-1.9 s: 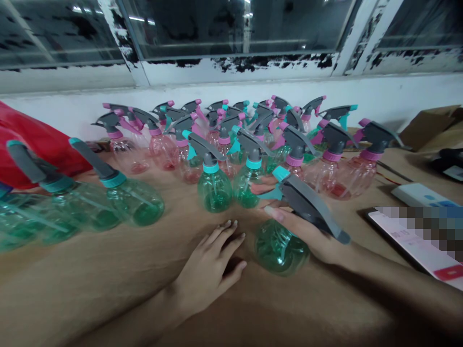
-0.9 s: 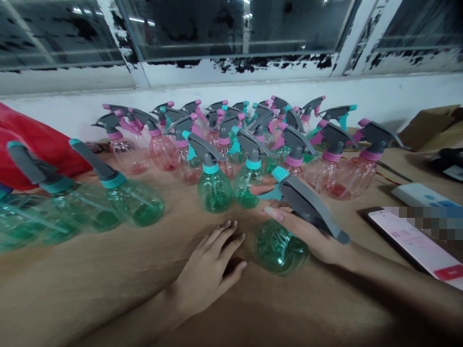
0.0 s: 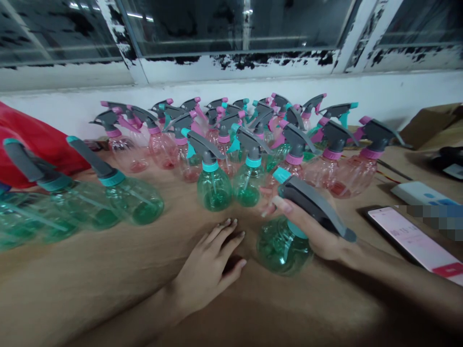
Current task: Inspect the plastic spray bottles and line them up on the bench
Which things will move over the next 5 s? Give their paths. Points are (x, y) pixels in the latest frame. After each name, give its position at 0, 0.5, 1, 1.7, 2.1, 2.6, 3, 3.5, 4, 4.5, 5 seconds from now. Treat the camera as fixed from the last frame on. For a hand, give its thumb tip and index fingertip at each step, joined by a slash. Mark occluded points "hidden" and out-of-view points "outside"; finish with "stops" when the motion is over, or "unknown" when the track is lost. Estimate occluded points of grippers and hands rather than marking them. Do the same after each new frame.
green spray bottle with grey and teal trigger: (289, 235) (284, 232) (284, 232) (284, 232) (284, 233) (288, 234) (285, 233) (285, 234) (286, 235) (286, 234) (236, 231)
left hand: (242, 259)/(244, 236) (241, 258)/(244, 235) (242, 260)/(244, 236) (242, 259)/(244, 235) (242, 258)/(244, 235) (243, 258)/(244, 235) (242, 259)/(244, 236) (242, 259)/(243, 236) (241, 261)/(244, 237) (242, 262)/(243, 238) (193, 286)/(198, 258)
right hand: (273, 204)/(271, 212) (268, 209)/(264, 192) (267, 210)/(259, 191) (267, 208)/(264, 194) (267, 209)/(267, 190) (268, 202)/(274, 206) (268, 207)/(265, 193) (267, 210)/(264, 191) (270, 233)/(266, 187) (287, 258)/(293, 199) (233, 252)/(244, 210)

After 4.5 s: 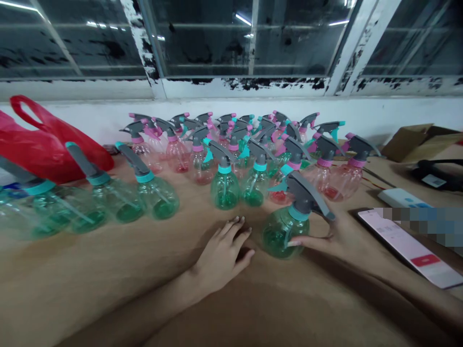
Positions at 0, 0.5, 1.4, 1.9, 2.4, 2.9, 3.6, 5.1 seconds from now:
green spray bottle with grey and teal trigger: (289, 224) (247, 221) (193, 191) (192, 189) (190, 186) stops
green spray bottle with grey and teal trigger: (225, 183) (225, 183) (225, 183) (225, 183) (225, 183) (224, 186) (277, 246) hidden
left hand: (250, 252)/(250, 232) (209, 270)/(212, 247) (191, 270)/(194, 247) (191, 270)/(194, 247) (190, 268)/(193, 245) (188, 272)/(192, 248) (284, 275)/(263, 217) (269, 258)/(265, 227)
right hand: (289, 241)/(293, 195) (246, 236)/(253, 204) (182, 197)/(192, 175) (185, 199)/(194, 171) (233, 185)/(240, 176) (215, 187)/(233, 173) (275, 261)/(275, 218) unknown

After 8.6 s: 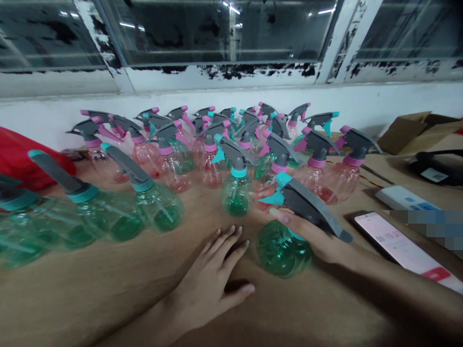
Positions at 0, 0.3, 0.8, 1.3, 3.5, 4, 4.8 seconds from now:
right hand: (272, 213)/(257, 198) (273, 213)/(257, 204) (272, 214)/(257, 203) (274, 212)/(264, 208) (272, 213)/(260, 208) (274, 210)/(267, 214) (277, 215)/(262, 209)

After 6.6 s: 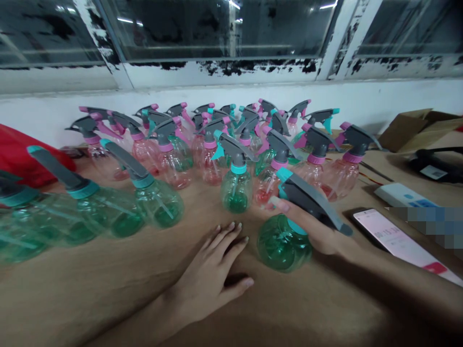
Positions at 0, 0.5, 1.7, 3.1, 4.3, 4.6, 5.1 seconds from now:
green spray bottle with grey and teal trigger: (288, 233) (288, 235) (288, 234) (289, 235) (260, 241) (212, 241) (206, 214)
right hand: (274, 206)/(267, 208) (276, 210)/(262, 199) (274, 211)/(262, 197) (274, 211)/(260, 197) (240, 218)/(235, 202) (174, 224)/(175, 203) (184, 225)/(207, 200)

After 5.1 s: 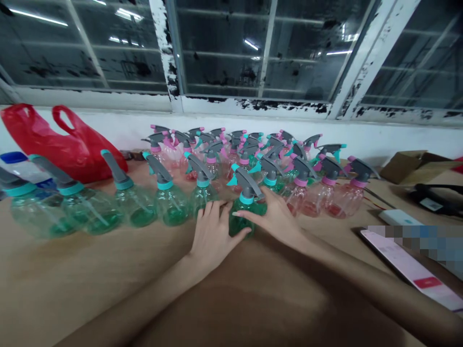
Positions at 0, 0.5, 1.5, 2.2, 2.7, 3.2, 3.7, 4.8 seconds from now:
green spray bottle with grey and teal trigger: (245, 210) (239, 201) (236, 192) stops
green spray bottle with grey and teal trigger: (268, 189) (268, 189) (268, 189) (276, 208) (306, 237) (302, 234) (302, 227) (305, 225)
left hand: (248, 226)/(233, 206) (235, 227)/(222, 197) (233, 250)/(240, 235) (263, 242)/(257, 214) (303, 266)/(286, 224) (297, 266)/(282, 219) (277, 267)/(272, 235) (277, 265)/(272, 237)
right hand: (237, 212)/(249, 198) (234, 201)/(245, 182) (278, 195)/(279, 192) (269, 209)/(282, 198) (306, 227)/(298, 192) (292, 212)/(294, 205) (293, 207)/(288, 206) (298, 203)/(295, 208)

